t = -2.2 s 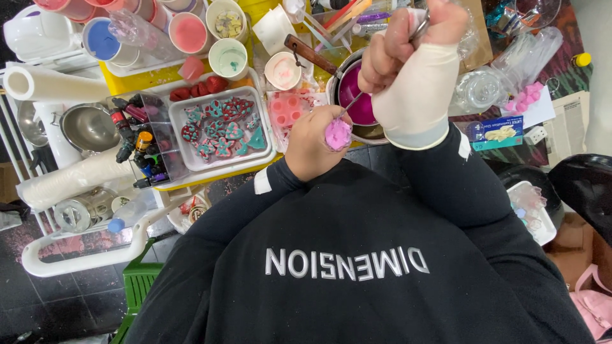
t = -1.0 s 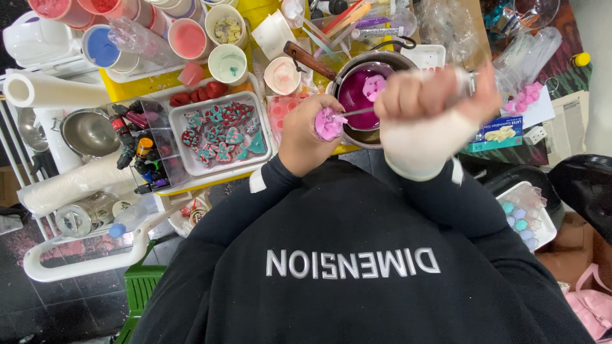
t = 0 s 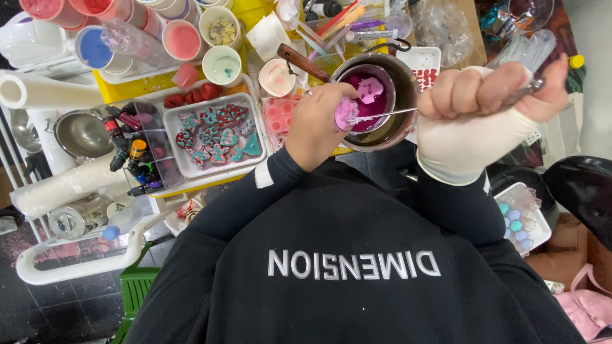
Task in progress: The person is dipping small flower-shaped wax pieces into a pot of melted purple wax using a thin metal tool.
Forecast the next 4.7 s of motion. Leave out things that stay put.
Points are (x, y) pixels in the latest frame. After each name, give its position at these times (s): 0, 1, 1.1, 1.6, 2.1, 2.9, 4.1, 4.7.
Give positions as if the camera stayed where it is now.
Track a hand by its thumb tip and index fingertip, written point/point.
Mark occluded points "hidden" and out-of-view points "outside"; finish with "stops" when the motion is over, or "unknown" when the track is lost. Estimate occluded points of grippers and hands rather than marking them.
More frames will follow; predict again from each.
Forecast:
small clear plastic cup of pink wax: (345, 115) (341, 120) (340, 120) (337, 114) (338, 113) (346, 128) stops
thin metal tool: (430, 107) (410, 120) (410, 122) (386, 147) (382, 145) (404, 106) (419, 114) (432, 113)
left hand: (353, 121)/(354, 93) (347, 125)/(352, 106) (345, 125)/(350, 105) (347, 120)/(346, 98) (349, 122)/(349, 100) (352, 128)/(357, 110) (357, 130)/(364, 109) (352, 135)/(359, 111)
right hand: (562, 74)/(490, 113) (522, 97)/(457, 129) (515, 103)/(451, 136) (464, 165)/(419, 175) (447, 175)/(408, 180) (517, 72)/(451, 121) (534, 74)/(472, 122) (563, 77)/(495, 124)

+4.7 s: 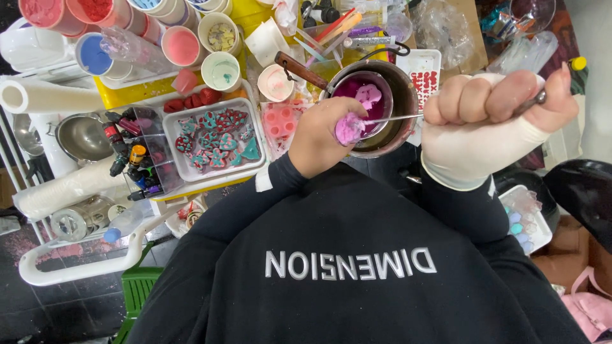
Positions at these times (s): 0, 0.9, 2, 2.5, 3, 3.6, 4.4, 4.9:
small clear plastic cup of pink wax: (348, 129) (350, 125) (344, 126) (354, 136) (354, 125) (346, 122) (344, 114) (346, 110)
thin metal tool: (435, 114) (425, 124) (392, 148) (402, 111) (411, 106) (402, 142) (441, 113) (421, 124)
left hand: (354, 136)/(361, 111) (359, 136)/(359, 103) (358, 136)/(355, 109) (362, 138)/(365, 118) (357, 132)/(365, 107) (354, 131)/(357, 106) (336, 112)/(354, 97) (346, 109)/(359, 89)
right hand: (569, 79)/(499, 125) (535, 97)/(480, 134) (462, 162)/(435, 176) (482, 64)/(447, 116) (500, 58)/(462, 112) (475, 144)/(443, 163) (572, 93)/(507, 124) (519, 119)/(466, 144)

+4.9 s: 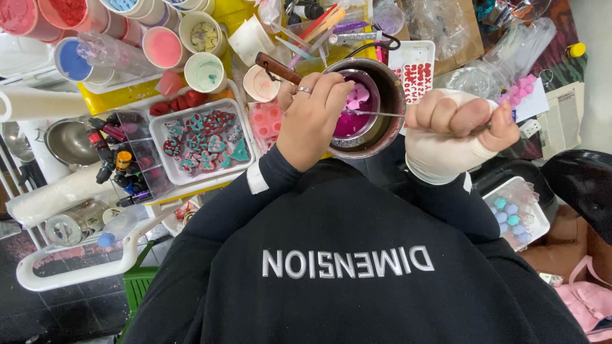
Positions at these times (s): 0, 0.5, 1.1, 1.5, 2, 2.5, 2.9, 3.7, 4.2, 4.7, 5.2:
small clear plastic cup of pink wax: (337, 105) (339, 104) (337, 107) (336, 104) (338, 118) (337, 127) (338, 129) (339, 139) (340, 123) (342, 118) (342, 108)
thin metal tool: (413, 117) (412, 120) (401, 125) (424, 122) (421, 131) (422, 133) (418, 136) (408, 142) (361, 172) (360, 167) (416, 121)
left hand: (337, 104)/(349, 83) (336, 105)/(350, 82) (321, 114)/(347, 85) (328, 113)/(339, 84) (360, 128)/(349, 89) (347, 143)/(354, 118) (348, 142)/(354, 118) (350, 153)/(355, 130) (353, 135)/(353, 110) (348, 127)/(351, 105) (337, 112)/(341, 98)
right hand: (513, 108)/(461, 136) (502, 123)/(452, 146) (479, 140)/(441, 154) (532, 131)/(472, 151) (535, 130)/(478, 155) (535, 129)/(480, 156) (531, 133)/(476, 160) (505, 142)/(458, 166) (404, 234)/(388, 223) (385, 225)/(371, 214) (510, 119)/(457, 146)

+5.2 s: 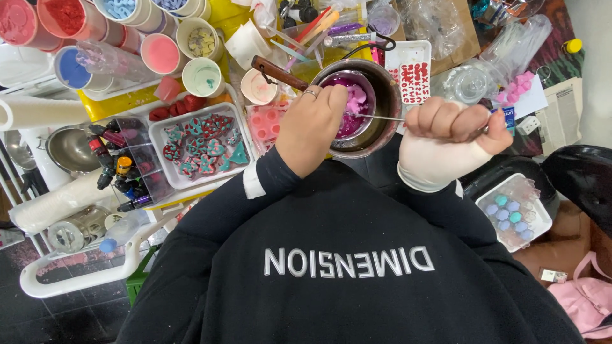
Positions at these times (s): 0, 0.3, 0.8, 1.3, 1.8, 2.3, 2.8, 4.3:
small clear plastic cup of pink wax: (339, 109) (336, 109) (332, 118) (330, 118) (335, 117) (336, 108) (329, 102) (330, 119)
thin metal tool: (413, 120) (429, 115) (398, 146) (363, 159) (354, 164) (408, 114) (405, 99) (350, 167)
left hand: (335, 113)/(339, 100) (331, 123)/(346, 82) (340, 131)/(340, 102) (344, 130)/(336, 99) (343, 125)/(337, 98) (340, 122)/(337, 98) (325, 105)/(331, 78) (342, 127)/(331, 99)
right hand: (506, 117)/(454, 144) (543, 102)/(486, 135) (478, 168)/(445, 180) (416, 203)/(400, 205) (373, 209)/(371, 206) (494, 110)/(447, 132) (488, 76)/(451, 104) (380, 215)/(365, 207)

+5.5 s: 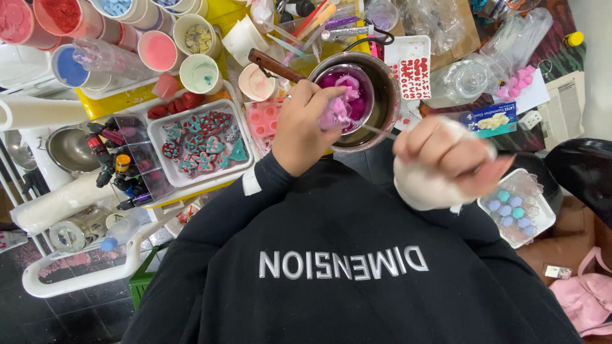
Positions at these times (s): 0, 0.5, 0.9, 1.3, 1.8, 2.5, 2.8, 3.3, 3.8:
small clear plastic cup of pink wax: (333, 112) (325, 114) (324, 117) (332, 121) (334, 129) (339, 112) (334, 102) (320, 106) (340, 105)
thin metal tool: (406, 140) (358, 166) (354, 162) (382, 162) (365, 168) (375, 147) (413, 112) (394, 107) (397, 120)
left hand: (336, 125)/(342, 87) (339, 120)/(323, 94) (336, 120)/(322, 97) (348, 129)/(332, 98) (353, 131)/(338, 110) (350, 116)/(336, 91) (344, 124)/(334, 86) (332, 131)/(326, 85) (346, 124)/(348, 86)
right hand: (515, 152)/(450, 163) (414, 234)/(381, 218) (411, 225)/(379, 212) (469, 212)/(421, 209) (430, 224)/(392, 215) (438, 179)/(391, 180) (513, 122)/(451, 135) (439, 110)/(416, 114) (423, 136)/(406, 126)

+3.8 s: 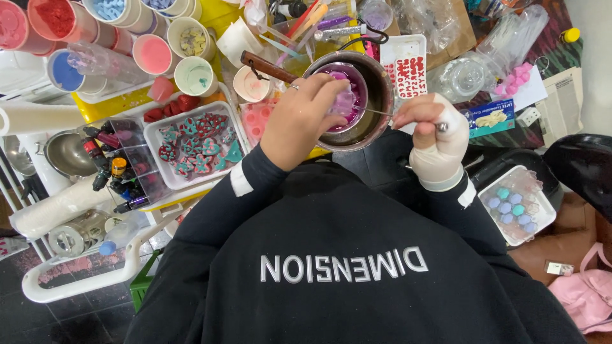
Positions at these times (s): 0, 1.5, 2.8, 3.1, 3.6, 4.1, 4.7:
small clear plastic cup of pink wax: (337, 102) (205, 60) hidden hidden hidden hidden hidden
thin metal tool: (394, 116) (416, 123) (425, 101) (389, 96) (367, 119) (369, 95) (365, 117)
left hand: (344, 122)/(345, 83) (223, 75)/(193, 37) (233, 70)/(194, 43) (292, 85)/(294, 46) (274, 77)/(280, 64) (282, 111)/(299, 91) (283, 109)/(299, 92)
right hand: (420, 130)/(403, 122) (427, 119)/(422, 122) (452, 103)/(438, 102) (394, 95)/(391, 96) (373, 123)/(370, 124) (372, 99)/(366, 99) (364, 118)/(361, 122)

